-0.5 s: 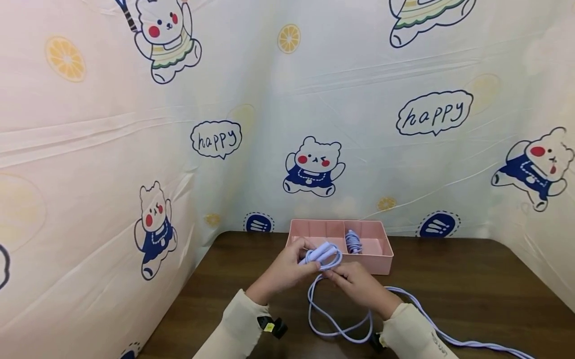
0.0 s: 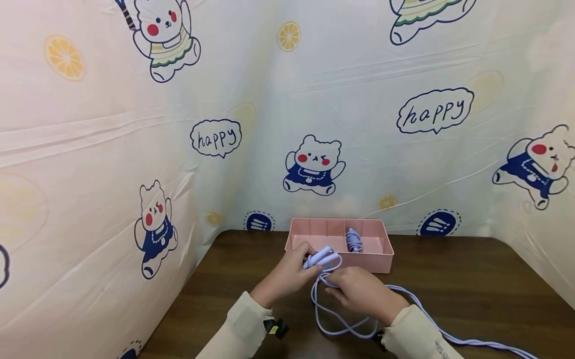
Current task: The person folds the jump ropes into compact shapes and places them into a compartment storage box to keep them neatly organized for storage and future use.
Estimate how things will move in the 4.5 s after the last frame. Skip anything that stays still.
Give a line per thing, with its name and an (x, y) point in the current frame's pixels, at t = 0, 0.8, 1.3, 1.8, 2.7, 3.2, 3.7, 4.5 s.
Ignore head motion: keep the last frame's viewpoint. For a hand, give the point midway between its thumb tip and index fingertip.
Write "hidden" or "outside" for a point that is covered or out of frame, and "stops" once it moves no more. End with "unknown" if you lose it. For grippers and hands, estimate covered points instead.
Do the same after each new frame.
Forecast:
lavender jump rope: (321, 259) (325, 287) (330, 287) (322, 269) (321, 256) (318, 261) (331, 270) (330, 264)
left hand: (311, 264) (322, 295) (325, 299) (320, 272) (315, 258) (310, 265) (326, 275) (323, 265)
right hand: (321, 292) (319, 285) (324, 279) (322, 272) (317, 295) (328, 271) (321, 257) (318, 268)

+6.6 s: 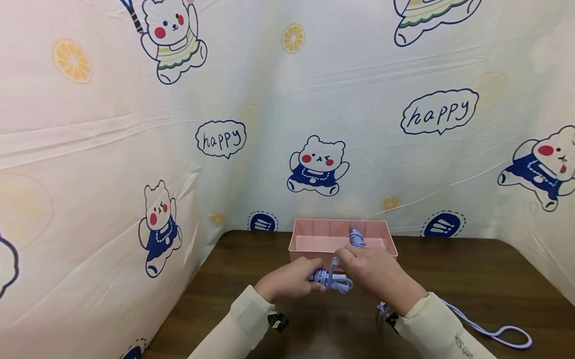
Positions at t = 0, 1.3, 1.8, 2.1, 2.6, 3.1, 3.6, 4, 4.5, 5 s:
lavender jump rope: (330, 279) (324, 255) (313, 240) (306, 234) (314, 244) (322, 263) (332, 274) (335, 283) (332, 276) (318, 249)
left hand: (319, 283) (316, 254) (305, 242) (298, 238) (304, 246) (318, 264) (326, 275) (326, 285) (323, 276) (310, 248)
right hand: (330, 264) (329, 264) (327, 279) (329, 273) (325, 275) (330, 261) (325, 262) (329, 254) (334, 257) (326, 268)

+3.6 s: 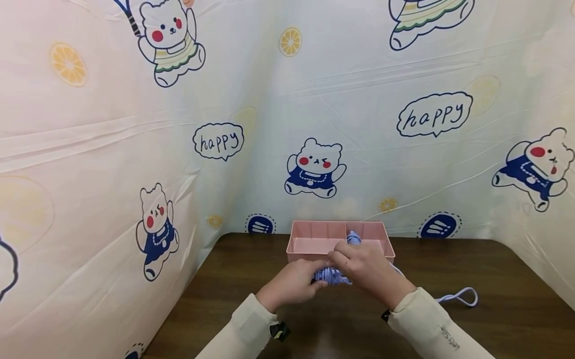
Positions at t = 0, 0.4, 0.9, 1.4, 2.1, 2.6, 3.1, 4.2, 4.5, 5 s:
lavender jump rope: (330, 275) (333, 285) (330, 278) (316, 251) (300, 236) (308, 249) (321, 269) (328, 281) (320, 269) (315, 257)
left hand: (324, 277) (324, 286) (321, 277) (308, 250) (288, 238) (296, 251) (312, 272) (317, 280) (309, 271) (305, 258)
right hand: (322, 264) (327, 256) (332, 259) (324, 269) (322, 285) (331, 261) (332, 259) (337, 247) (336, 255) (317, 272)

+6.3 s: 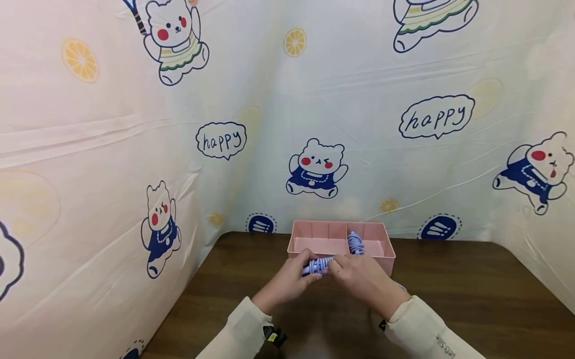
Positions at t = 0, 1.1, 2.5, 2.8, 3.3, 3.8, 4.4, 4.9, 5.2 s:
lavender jump rope: (319, 265) (334, 285) (334, 265) (332, 257) (322, 249) (315, 239) (326, 255) (343, 278) (344, 283)
left hand: (313, 269) (315, 284) (314, 273) (309, 265) (302, 256) (297, 246) (308, 259) (320, 280) (321, 284)
right hand: (322, 269) (322, 267) (324, 271) (312, 277) (311, 298) (314, 303) (320, 272) (331, 253) (332, 253)

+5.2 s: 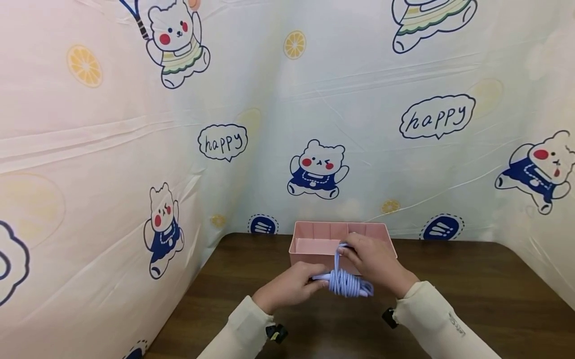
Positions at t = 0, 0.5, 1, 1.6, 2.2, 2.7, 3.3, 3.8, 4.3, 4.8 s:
lavender jump rope: (344, 283) (343, 277) (338, 258) (329, 246) (322, 242) (322, 245) (334, 268) (345, 286) (342, 280) (335, 259)
left hand: (322, 284) (320, 278) (317, 268) (308, 251) (300, 248) (299, 249) (318, 268) (320, 280) (318, 278) (312, 260)

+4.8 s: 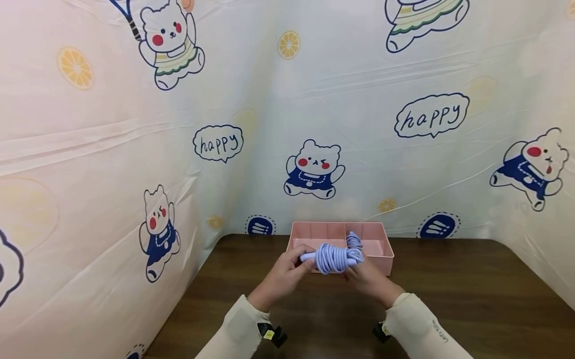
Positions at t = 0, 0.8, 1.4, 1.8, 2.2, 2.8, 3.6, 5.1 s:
lavender jump rope: (332, 259) (314, 242) (320, 255) (324, 263) (328, 267) (327, 279) (330, 276) (327, 250)
left hand: (309, 260) (294, 248) (300, 258) (307, 265) (310, 268) (306, 275) (310, 273) (314, 260)
right hand: (328, 268) (313, 273) (318, 268) (321, 261) (323, 257) (320, 263) (327, 259) (327, 241)

